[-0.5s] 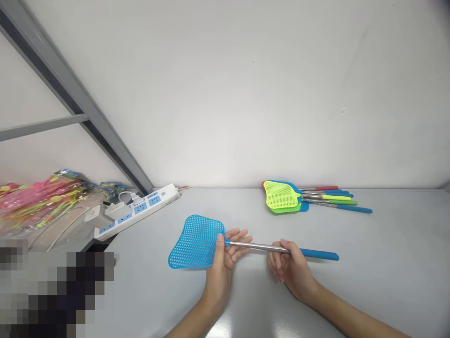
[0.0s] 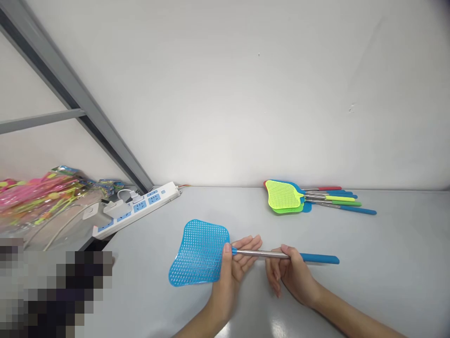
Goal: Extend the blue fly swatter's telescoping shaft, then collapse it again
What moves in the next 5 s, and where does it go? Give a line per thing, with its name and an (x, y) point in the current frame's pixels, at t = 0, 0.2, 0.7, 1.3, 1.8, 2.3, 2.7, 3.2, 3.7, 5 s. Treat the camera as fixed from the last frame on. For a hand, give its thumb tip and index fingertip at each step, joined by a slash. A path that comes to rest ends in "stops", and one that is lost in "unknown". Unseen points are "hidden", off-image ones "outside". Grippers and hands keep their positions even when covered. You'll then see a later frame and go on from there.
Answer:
blue telescoping fly swatter: (247, 253) (247, 253) (249, 255) (252, 256) (252, 250) (245, 246) (239, 246) stops
left hand: (228, 241)/(251, 237) (229, 244)/(252, 240) (230, 246)/(255, 244) (236, 249)/(260, 248) (234, 244)/(256, 244) (226, 239)/(244, 239) (220, 239)/(241, 239) (221, 239)/(236, 236) (221, 239)/(221, 226) (220, 244)/(215, 226)
right hand: (279, 245)/(281, 276) (278, 245)/(279, 279) (278, 245)/(278, 281) (277, 245)/(277, 285) (275, 241)/(275, 274) (281, 237)/(289, 264) (289, 234)/(295, 259) stops

